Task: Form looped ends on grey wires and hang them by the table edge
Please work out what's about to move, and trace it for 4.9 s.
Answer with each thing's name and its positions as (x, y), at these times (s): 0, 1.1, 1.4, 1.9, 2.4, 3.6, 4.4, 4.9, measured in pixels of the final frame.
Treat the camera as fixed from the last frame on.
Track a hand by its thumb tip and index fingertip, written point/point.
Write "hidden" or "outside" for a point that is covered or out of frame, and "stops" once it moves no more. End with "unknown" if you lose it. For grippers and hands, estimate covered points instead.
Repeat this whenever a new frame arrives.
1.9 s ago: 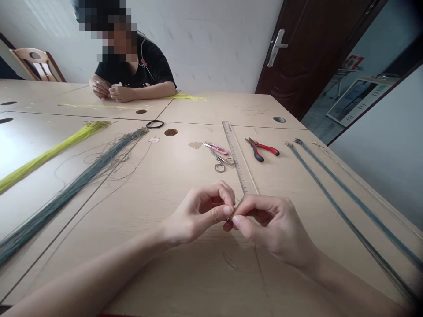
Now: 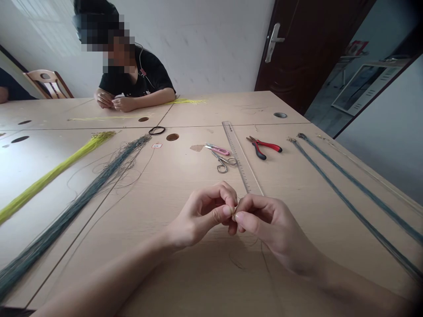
thin grey wire with brass end: (234, 214) (234, 214) (239, 201) (239, 200) (239, 205) (236, 200) (235, 199) (236, 203)
left hand: (236, 208)/(235, 216) (239, 209)/(235, 217) (235, 195)/(239, 196) (241, 199)/(240, 216) (240, 203)/(236, 216) (232, 203)/(235, 213) (228, 200)/(229, 210) (228, 198)/(229, 209)
right hand: (235, 214)/(238, 227) (239, 224)/(246, 234) (247, 203)/(242, 208) (246, 201)/(242, 201) (244, 202)/(241, 205) (243, 199)/(240, 203) (251, 188)/(251, 189) (256, 153)/(266, 144)

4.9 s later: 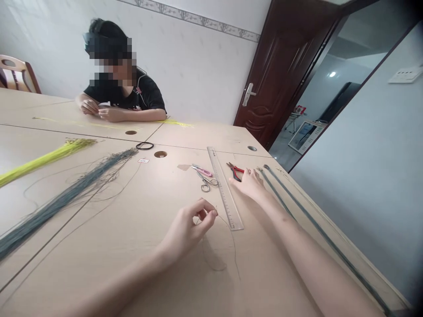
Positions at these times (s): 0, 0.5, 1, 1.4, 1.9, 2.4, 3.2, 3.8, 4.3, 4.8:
thin grey wire with brass end: (219, 216) (209, 212) (217, 210) (218, 209) (218, 211) (216, 209) (210, 216) (209, 221) stops
red and black pliers: (238, 172) (240, 168) (235, 207) (236, 208) (237, 208) (235, 208) (227, 208) (234, 202) (231, 205) (241, 187)
left hand: (213, 212)/(213, 221) (208, 202)/(208, 213) (213, 205)/(213, 217) (215, 207)/(214, 219) (216, 208)/(214, 222) (213, 205)/(211, 219) (203, 211)/(203, 226) (190, 195)/(188, 210) (213, 199)/(216, 201) (212, 200)/(210, 208)
right hand: (234, 177)/(242, 171) (236, 173)/(237, 172) (236, 213)/(234, 201) (237, 213)/(235, 200) (234, 211)/(236, 201) (237, 213)/(235, 206) (229, 220)/(222, 212) (234, 214)/(232, 206) (234, 216)/(230, 208) (238, 195)/(242, 187)

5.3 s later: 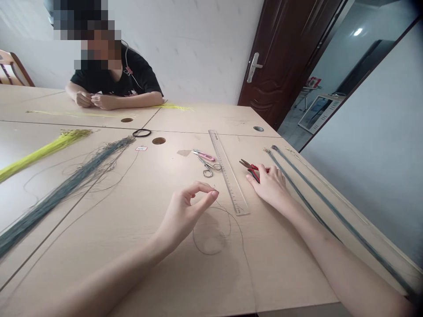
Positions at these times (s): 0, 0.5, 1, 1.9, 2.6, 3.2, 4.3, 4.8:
thin grey wire with brass end: (215, 207) (217, 207) (222, 200) (222, 205) (223, 205) (215, 207) (229, 220) (231, 217)
clear plastic ruler: (226, 166) (226, 166) (226, 166) (226, 166) (226, 166) (226, 165) (250, 214) (247, 217)
left hand: (217, 192)/(215, 199) (218, 194)/(217, 202) (220, 201)/(222, 207) (219, 207)/(221, 214) (222, 205)/(223, 214) (215, 190)/(214, 199) (222, 205)/(222, 215) (226, 223)/(226, 235)
right hand: (248, 175)/(255, 167) (248, 171)/(251, 165) (225, 197)/(222, 199) (225, 201)/(225, 207) (227, 202)/(226, 207) (235, 190)/(227, 192) (286, 280)/outside outside

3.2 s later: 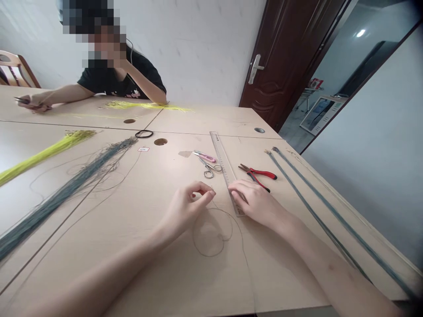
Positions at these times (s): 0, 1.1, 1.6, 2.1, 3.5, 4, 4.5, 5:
thin grey wire with brass end: (215, 208) (229, 221) (231, 218) (227, 212) (223, 212) stops
clear plastic ruler: (226, 167) (249, 215) (247, 218) hidden (250, 228) (247, 228) stops
left hand: (215, 191)/(214, 200) (222, 207)/(222, 216) (226, 225)/(226, 236) (229, 225)/(230, 237) (234, 255)/(240, 262) (236, 255)/(242, 262) (234, 257)/(240, 263) (235, 257)/(246, 257)
right hand: (235, 191)/(227, 193) (285, 282)/outside outside unknown

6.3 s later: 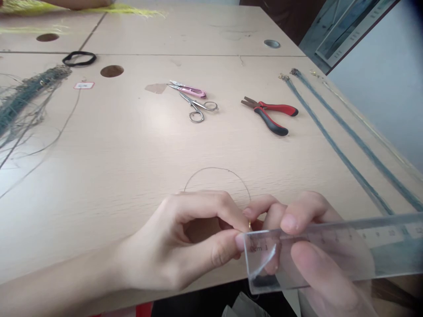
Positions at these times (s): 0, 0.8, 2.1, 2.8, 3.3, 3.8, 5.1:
thin grey wire with brass end: (219, 168) (220, 168) (220, 168) (222, 167) (218, 172) (224, 176) (219, 171)
clear plastic ruler: hidden hidden hidden (392, 69) (251, 122) (242, 114) (242, 114)
left hand: (251, 248)/(273, 261) (249, 244)/(272, 257) (251, 248)/(284, 260) (251, 234)/(236, 246) (245, 236)/(236, 246) (248, 233)/(238, 247) (238, 228)/(239, 239)
right hand: (295, 241)/(290, 238) (297, 243)/(293, 242) (297, 242)/(291, 241) (291, 193)/(304, 216) (262, 165)/(282, 181) (256, 204)/(257, 218) (254, 221)/(261, 247)

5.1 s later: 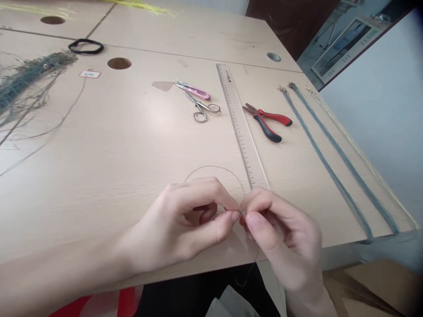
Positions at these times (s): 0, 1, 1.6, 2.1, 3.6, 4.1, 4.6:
left hand: (235, 217)/(235, 226) (231, 226)/(241, 229) (241, 228)/(243, 230) (241, 229)/(243, 231) (239, 228)/(242, 233) stops
right hand: (249, 211)/(253, 233) (255, 215)/(249, 229) (250, 223)/(255, 238) (251, 223)/(253, 235) (247, 221)/(247, 227) stops

